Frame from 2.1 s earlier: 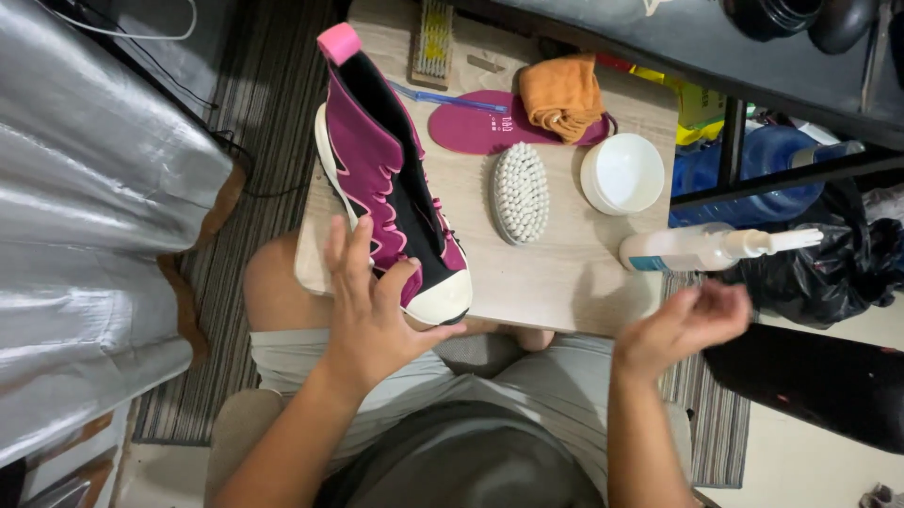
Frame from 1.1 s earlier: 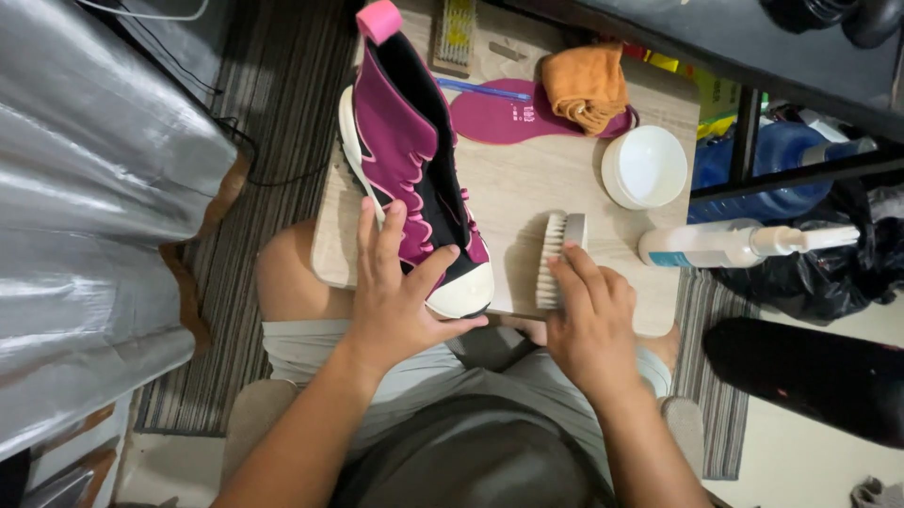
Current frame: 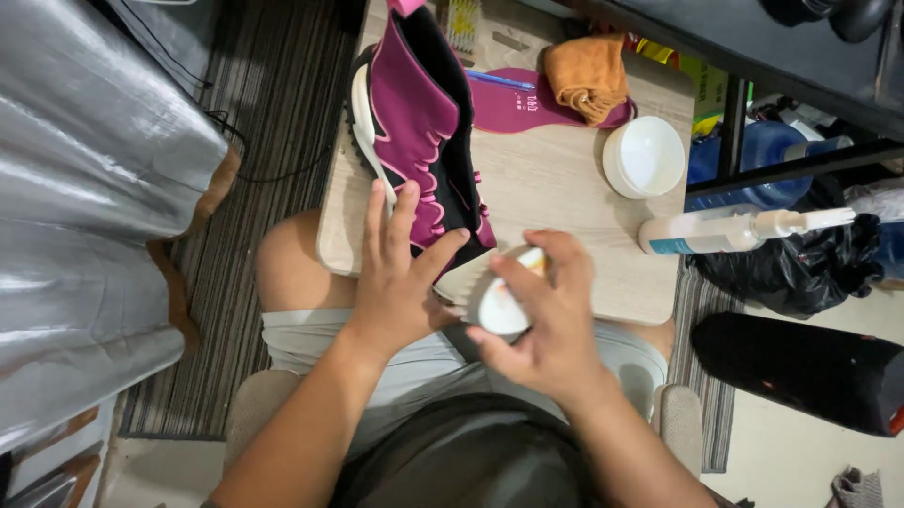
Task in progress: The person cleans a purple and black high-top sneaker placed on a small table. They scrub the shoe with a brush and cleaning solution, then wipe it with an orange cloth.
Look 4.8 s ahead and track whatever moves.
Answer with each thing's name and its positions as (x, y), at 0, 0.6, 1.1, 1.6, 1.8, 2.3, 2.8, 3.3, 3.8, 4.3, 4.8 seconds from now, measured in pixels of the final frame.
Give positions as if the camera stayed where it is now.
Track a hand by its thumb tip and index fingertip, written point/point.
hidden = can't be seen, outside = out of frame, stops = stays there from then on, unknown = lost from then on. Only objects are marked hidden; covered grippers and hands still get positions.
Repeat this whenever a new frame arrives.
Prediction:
white oval scrub brush: (506, 291) (523, 259) (568, 247) (466, 301) (535, 243) (478, 295) (539, 246) (502, 273) (499, 274) (565, 229) (483, 280)
left hand: (474, 315)/(464, 231) (485, 302)/(466, 224) (488, 297)/(460, 224) (488, 299)/(461, 229) (493, 301)/(465, 226) (479, 276)/(465, 230) (487, 292)/(464, 225) (489, 290)/(463, 229) (469, 273)/(466, 225) (488, 295)/(459, 222) (477, 274)/(468, 220)
right hand: (471, 329)/(495, 262) (497, 276)/(520, 216) (547, 252)/(577, 208) (415, 345)/(436, 277) (505, 260)/(531, 206) (428, 339)/(442, 283) (499, 264)/(524, 210) (453, 304)/(470, 249) (438, 300)/(464, 245) (522, 242)/(549, 206) (424, 313)/(445, 251)

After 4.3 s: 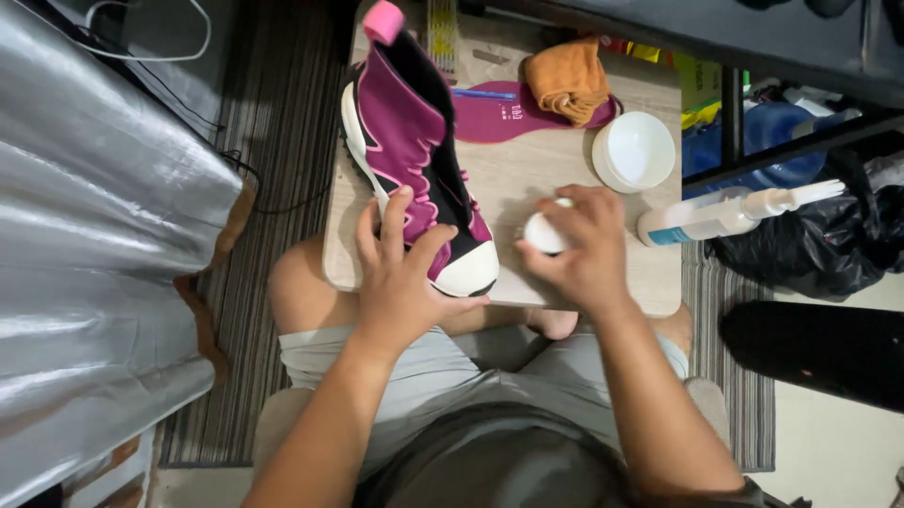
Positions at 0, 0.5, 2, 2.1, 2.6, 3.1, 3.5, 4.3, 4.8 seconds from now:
purple and black high-top sneaker: (414, 161) (416, 158) (415, 147) (417, 147) (419, 148) (419, 142) (419, 142) (422, 142) (423, 148)
white oval scrub brush: (551, 227) (467, 281) (424, 280) (410, 291) (548, 213) (416, 291) (539, 209) (473, 258) (570, 217)
left hand: (489, 299)/(452, 230) (478, 280)/(461, 228) (460, 199)/(357, 113) (457, 200)/(360, 112) (454, 207)/(358, 109) (457, 204)/(368, 116) (454, 206)/(364, 115) (461, 208)/(369, 117) (452, 203)/(370, 117)
right hand: (517, 244)/(539, 207) (423, 318)/(437, 258) (396, 323)/(400, 267) (381, 334)/(384, 282) (542, 224)/(561, 175) (377, 341)/(374, 287) (516, 231)/(531, 185) (424, 300)/(431, 248) (538, 229)/(559, 179)

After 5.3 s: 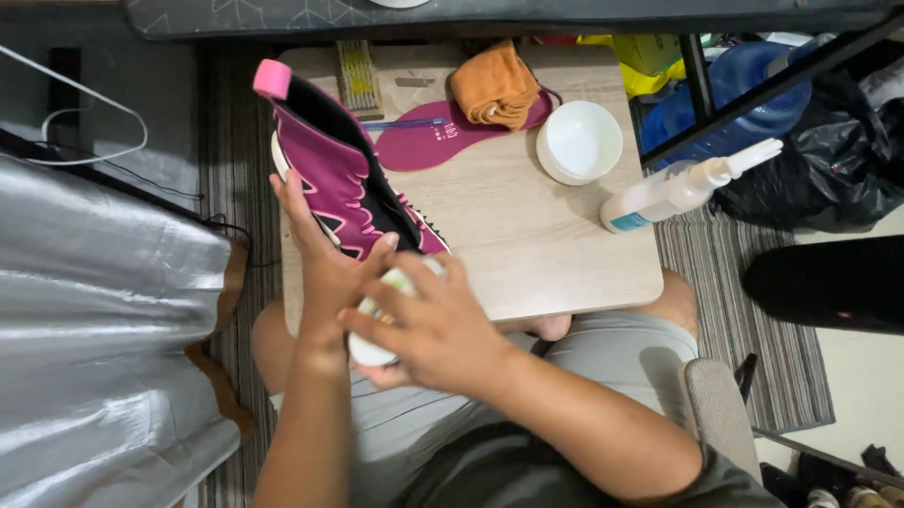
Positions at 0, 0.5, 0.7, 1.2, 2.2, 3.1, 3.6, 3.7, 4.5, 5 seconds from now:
white oval scrub brush: (390, 313) (494, 230) (540, 209) (512, 223) (500, 210) stops
white spray bottle with blue label: (681, 190) (681, 190) (681, 190) (681, 190) (681, 190) (594, 327) (498, 383) (497, 382) (645, 238) (681, 191)
right hand: (353, 361)/(344, 320) (468, 252)/(478, 209) (584, 166)/(536, 173) (543, 203)/(530, 208) (689, 228)/(722, 224) (593, 306)/(592, 232) (476, 335)/(448, 320) (474, 332)/(449, 321) (666, 208)/(699, 156) (677, 204)/(753, 155)

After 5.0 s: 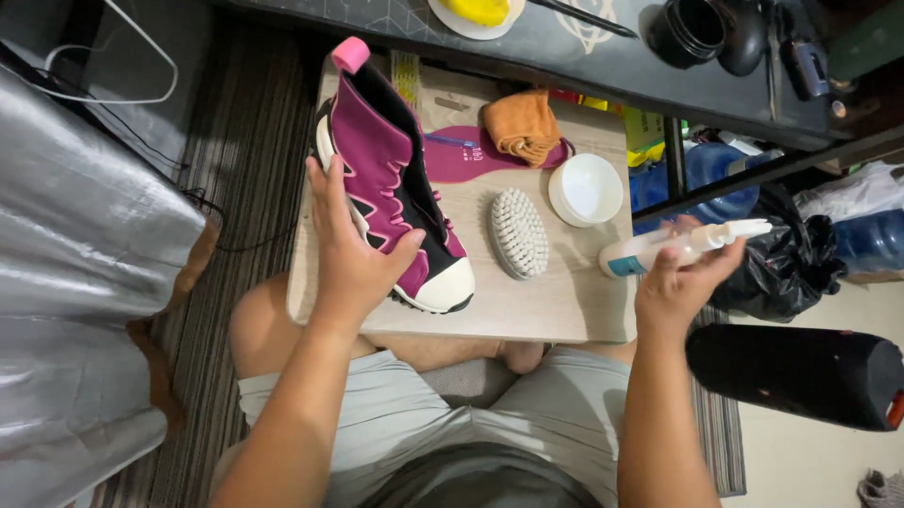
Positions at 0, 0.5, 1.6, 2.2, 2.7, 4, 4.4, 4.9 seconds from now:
white oval scrub brush: (518, 234) (518, 233) (534, 266) (476, 282) (493, 249) (501, 232) (475, 259) (480, 254)
right hand: (673, 256)/(735, 229) (493, 270)/(558, 217) (534, 294)/(539, 234) (479, 314)/(441, 270) (498, 276)/(457, 243) (504, 258)/(465, 235) (448, 288)/(416, 287) (456, 277)/(420, 279)

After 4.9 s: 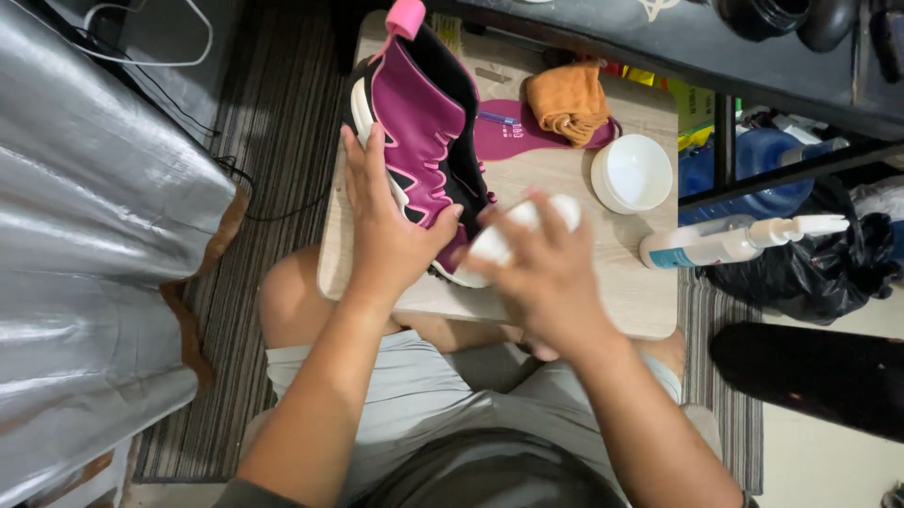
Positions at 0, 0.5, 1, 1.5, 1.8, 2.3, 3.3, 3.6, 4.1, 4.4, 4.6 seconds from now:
white oval scrub brush: (521, 237) (522, 237) (520, 235) (495, 250) (532, 230) (523, 229) (526, 242) (529, 231) (529, 236) (490, 270) (535, 236)
right hand: (493, 260)/(456, 260) (487, 264)/(459, 254) (486, 272)/(455, 258) (463, 283)/(430, 278) (525, 255)/(487, 236) (530, 252)/(503, 209) (528, 267)/(512, 225) (539, 255)/(522, 208) (534, 259)/(514, 205) (499, 292)/(462, 259) (536, 258)/(521, 208)

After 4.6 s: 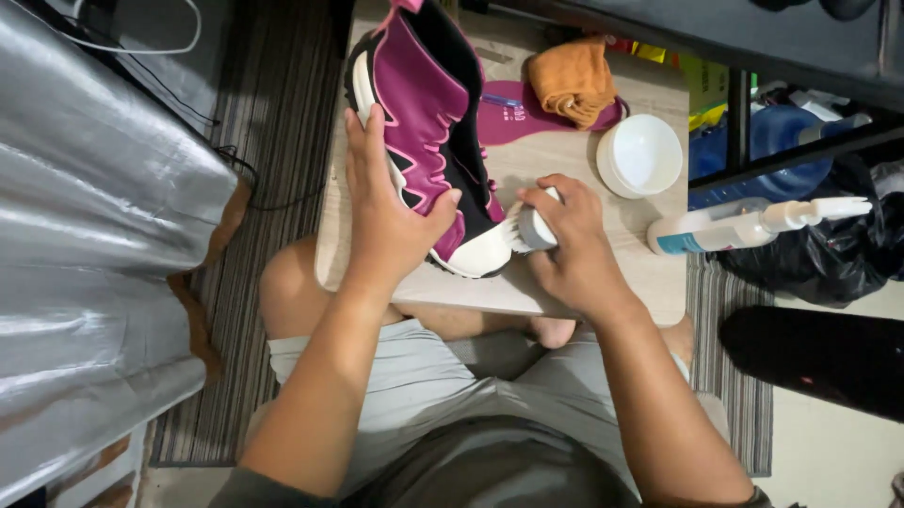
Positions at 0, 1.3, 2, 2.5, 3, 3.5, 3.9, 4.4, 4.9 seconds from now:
white oval scrub brush: (534, 223) (527, 226) (518, 237) (489, 258) (574, 243) (541, 273) (532, 294) (527, 297) (523, 286)
left hand: (459, 200)/(375, 107) (457, 201)/(377, 105) (454, 199)/(374, 105) (451, 194)/(374, 111) (449, 197)/(365, 108) (499, 196)/(515, 174) (472, 189)/(483, 191) (469, 191)/(476, 196) (468, 188)/(474, 191)
right hand: (536, 245)/(519, 194) (525, 247)/(505, 208) (511, 255)/(478, 218) (453, 291)/(417, 272) (575, 277)/(583, 194) (557, 276)/(567, 223) (523, 306)/(551, 239) (517, 313)/(547, 243) (515, 306)/(544, 234)

